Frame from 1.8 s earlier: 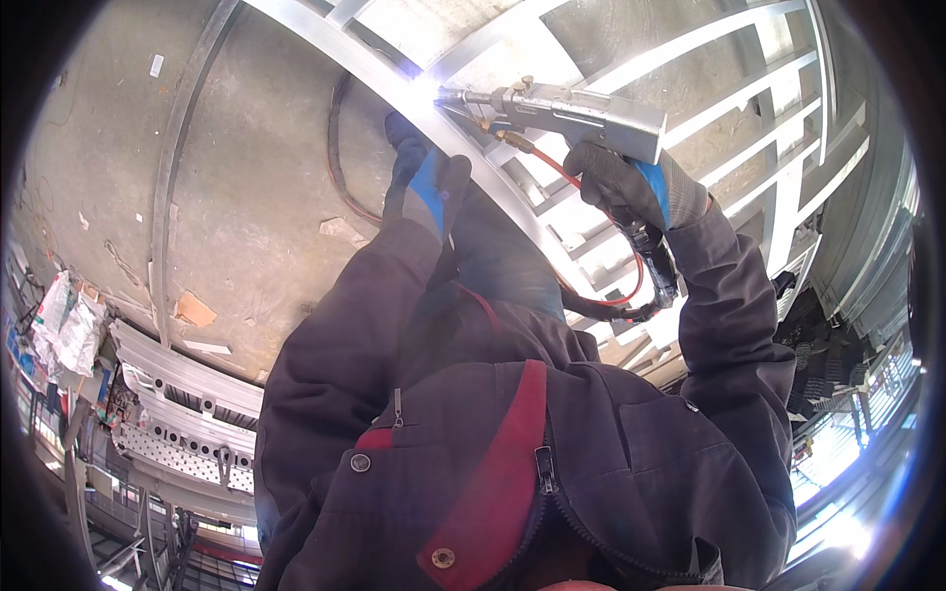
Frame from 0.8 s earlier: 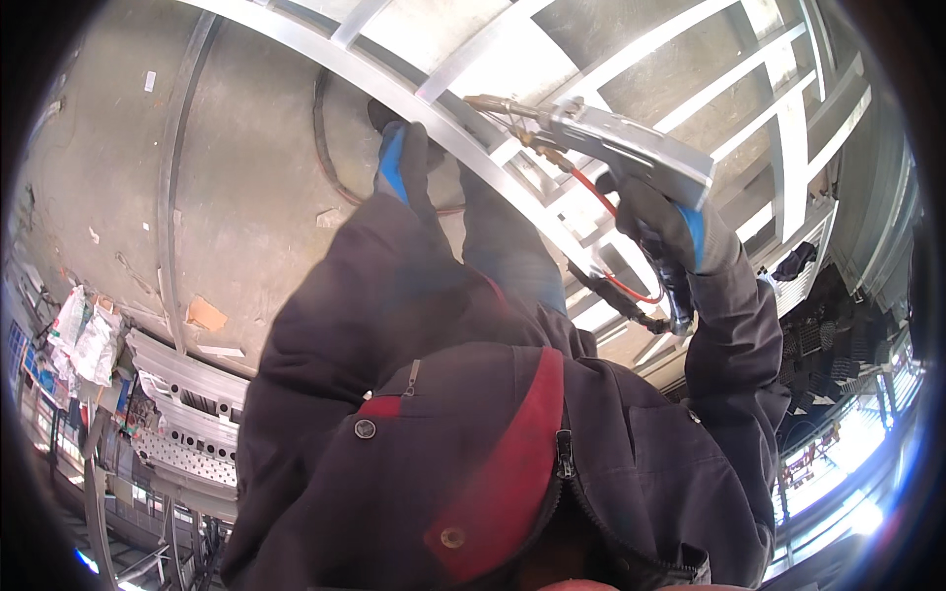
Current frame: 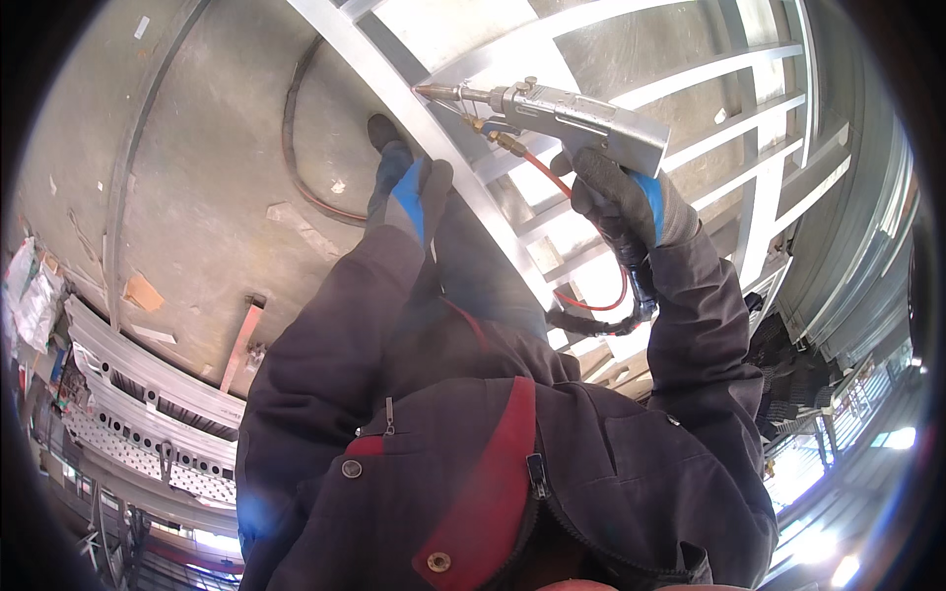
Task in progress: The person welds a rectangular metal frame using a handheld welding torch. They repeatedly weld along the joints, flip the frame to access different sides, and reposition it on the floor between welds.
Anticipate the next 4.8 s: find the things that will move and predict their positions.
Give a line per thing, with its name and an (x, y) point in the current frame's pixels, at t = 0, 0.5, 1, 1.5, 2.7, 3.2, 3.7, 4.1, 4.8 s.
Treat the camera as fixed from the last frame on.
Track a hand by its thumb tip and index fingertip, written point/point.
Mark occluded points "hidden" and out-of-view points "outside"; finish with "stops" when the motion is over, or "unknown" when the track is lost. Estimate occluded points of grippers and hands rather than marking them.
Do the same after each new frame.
handheld welding torch: (576, 121) (573, 119) (577, 121) (578, 131) (612, 229) (607, 218) (606, 213) (603, 215) (605, 223)
rectangular metal frame with bars: (613, 96) (616, 97) (619, 99) (615, 99) (600, 116) (593, 117) (590, 120) (567, 122) (568, 123)
left hand: (443, 173)/(444, 175) (445, 172)/(444, 172) (444, 171)/(446, 178) (444, 168)/(448, 180) (423, 148)/(424, 137) (412, 110)/(409, 110) stops
right hand: (577, 167)/(563, 167) (579, 165)/(565, 171) (572, 193)/(561, 174) (580, 176)/(568, 183) (613, 274)/(606, 268) (601, 257)/(590, 244) (597, 251)/(592, 237) (592, 255)/(590, 237) (600, 263)/(591, 242)

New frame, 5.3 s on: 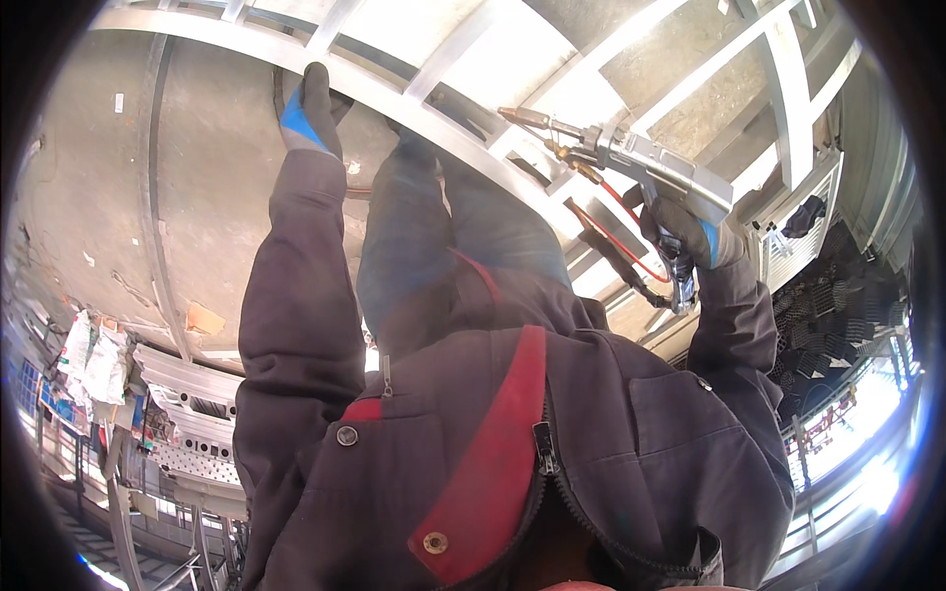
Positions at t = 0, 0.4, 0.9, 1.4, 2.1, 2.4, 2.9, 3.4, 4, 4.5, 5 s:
handheld welding torch: (650, 165) (646, 205) (637, 177) (623, 162) (625, 159) (626, 160) (633, 169) (676, 228) (661, 218) stops
rectangular metal frame with bars: (480, 22) (465, 34) (478, 71) (478, 88) (481, 94) (479, 93) (479, 94) (506, 104) (499, 108) (492, 109) (492, 111)
left hand: (318, 63)/(319, 66) (323, 68)/(337, 65) (429, 122)/(433, 118) (428, 122)/(426, 114) (429, 121)/(423, 113) (428, 122)/(421, 111) (427, 121)/(427, 114) (433, 123)/(429, 117) (452, 130)/(435, 124) stops
right hand: (652, 204)/(635, 194) (638, 245)/(629, 230) (636, 221)/(625, 208) (623, 206)/(609, 193) (630, 209)/(621, 201) (632, 205)/(621, 199) (638, 211)/(632, 206) (674, 263)/(664, 245) (660, 250)/(652, 238) (654, 248)/(647, 239) unknown

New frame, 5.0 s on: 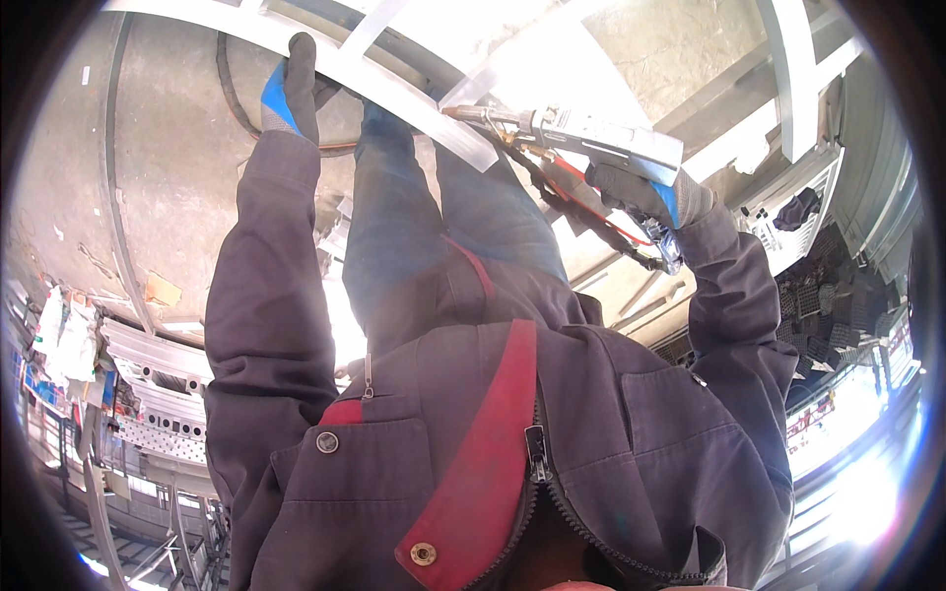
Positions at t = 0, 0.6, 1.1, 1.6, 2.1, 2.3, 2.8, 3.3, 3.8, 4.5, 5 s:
handheld welding torch: (605, 142) (606, 145) (607, 149) (703, 163) (755, 118) (742, 130) (725, 121) (735, 128) (773, 185) (836, 403) (836, 403)
rectangular metal frame with bars: (377, 18) (375, 18) (376, 15) outside hidden hidden hidden hidden hidden hidden hidden
left hand: (303, 39)/(316, 44) (301, 35)/(313, 42) (298, 34)/(313, 41) (268, 40)/(304, 27) (278, 35)/(302, 31) (293, 29)/(305, 35) (250, 45)/(266, 45) (226, 35)/(238, 35) (225, 20)/(239, 22) (248, 9)/(255, 24) (125, 32)/(140, 31)

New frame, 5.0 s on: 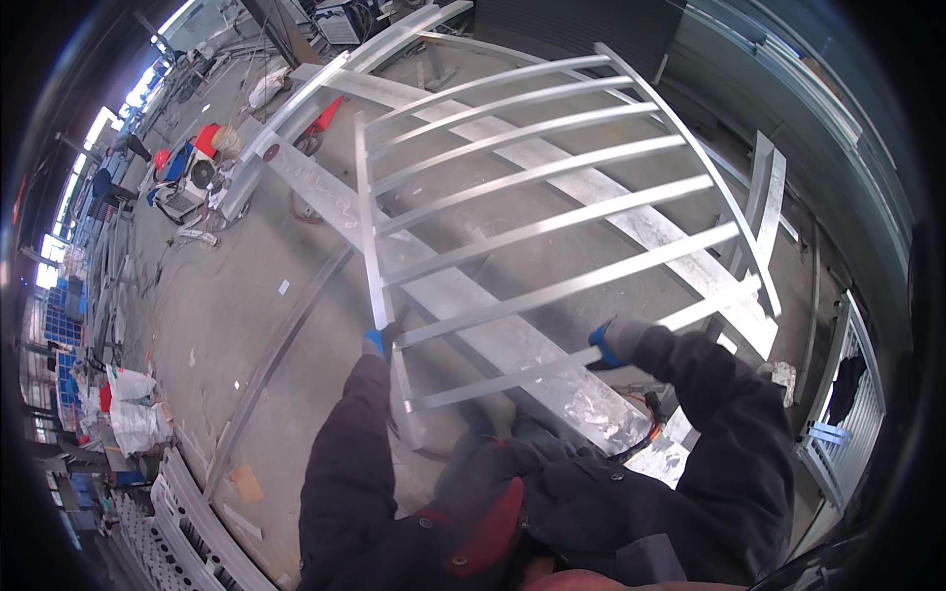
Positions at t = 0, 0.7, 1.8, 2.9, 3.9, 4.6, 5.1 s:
rectangular metal frame with bars: (532, 180) (537, 222) (558, 272) (555, 274) (654, 149) (603, 262) (552, 277)
left hand: (399, 324)/(400, 327) (408, 272)/(405, 275) (373, 240)/(369, 228) (442, 373)/(443, 375) (451, 252)/(452, 243) (394, 245)/(393, 252) (396, 254)/(393, 256)
right hand: (591, 367)/(600, 350) (504, 412)/(528, 405) (462, 421)/(469, 416) (633, 344)/(651, 322) (719, 307)/(735, 310) (529, 355)/(532, 364) (491, 350)/(492, 362)

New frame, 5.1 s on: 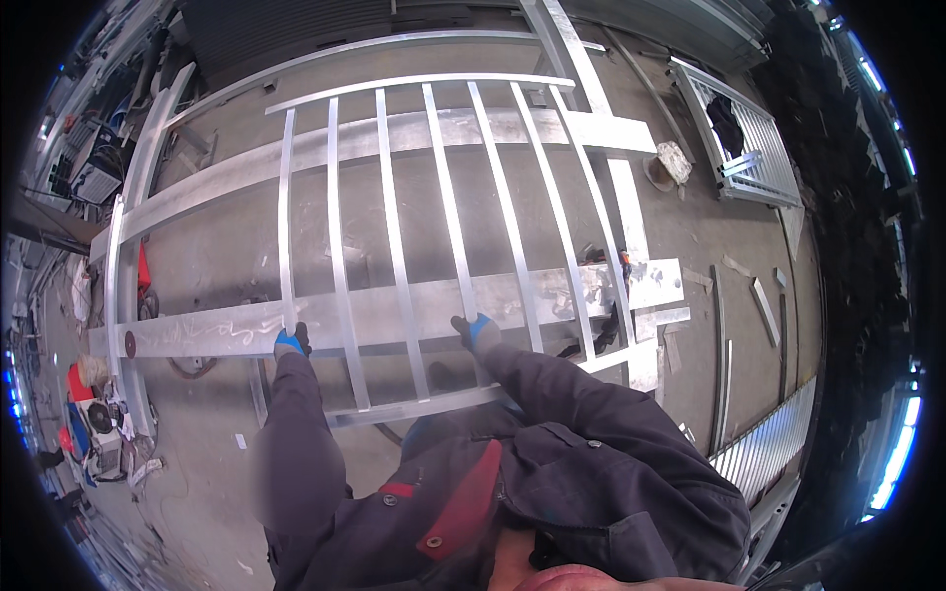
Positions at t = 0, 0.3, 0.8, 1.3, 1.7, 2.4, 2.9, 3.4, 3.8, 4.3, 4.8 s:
handheld welding torch: (618, 263) (618, 263) (618, 263) (618, 263) (639, 254) (592, 260) (590, 228) (644, 211) (531, 272) (413, 327) (327, 352)
rectangular metal frame with bars: (449, 219) (440, 228) (429, 231) (438, 223) stops
left hand: (302, 321)/(301, 326) (298, 316)/(296, 321) (327, 372)/(321, 365) (411, 393)/(414, 401) (422, 390)/(423, 400) (459, 438)/(454, 443) (479, 397)/(474, 399) (590, 321)/(584, 309) (571, 319)/(572, 304) (485, 365)/(492, 349) (412, 395)/(429, 395)
right hand: (453, 319)/(461, 328) (441, 317)/(448, 327) (417, 297)/(430, 305) (553, 346)/(556, 339) (628, 272)/(631, 271) (586, 268)/(583, 264) (610, 263)/(614, 247) (664, 309)/(663, 296) (606, 322)/(583, 293) (449, 333)/(440, 333) (388, 358)/(389, 367)

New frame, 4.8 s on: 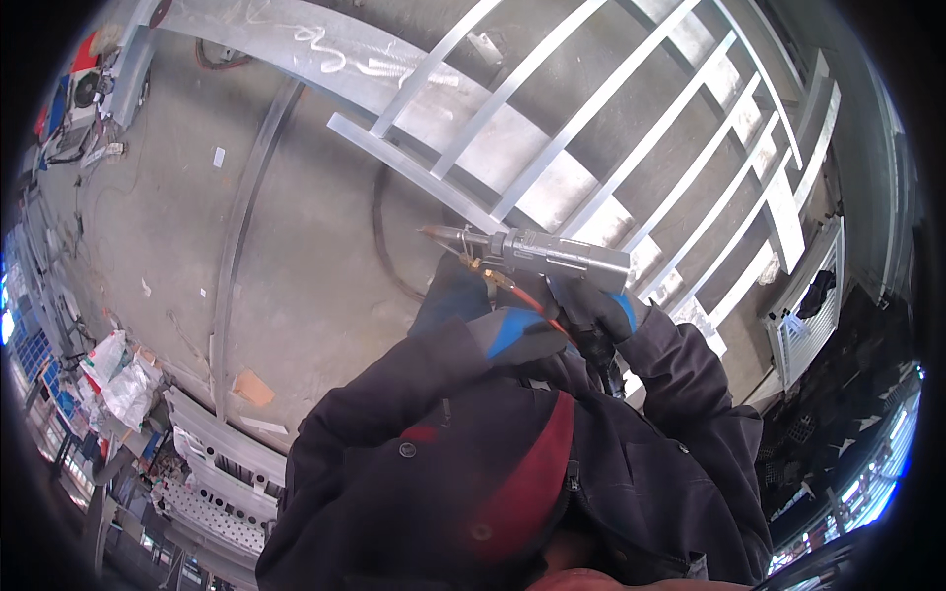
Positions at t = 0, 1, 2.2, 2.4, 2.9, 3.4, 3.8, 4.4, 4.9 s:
handheld welding torch: (559, 259) (678, 153) (456, 96) (455, 95) (458, 97) (458, 95) (462, 97) (467, 102) (540, 138)
rectangular metal frame with bars: (658, 133) (638, 148) (604, 109) (605, 103) (608, 102) (615, 101) (615, 99) (621, 101) (640, 128)
left hand: (558, 345)/(558, 341) (468, 217)/(465, 207) (473, 209)/(478, 212) (472, 209)/(477, 212) (471, 206)/(474, 208) (474, 212)/(476, 210) (473, 209)/(476, 207) (476, 215)/(478, 211) (475, 220)/(473, 214)
right hand: (570, 284)/(543, 278) (704, 181)/(647, 198) (462, 122)/(460, 130) (460, 116)/(461, 129) (466, 123)/(465, 133) (466, 124)/(462, 129) (474, 133)/(463, 132) (467, 125)/(479, 140) (542, 164)/(543, 175)

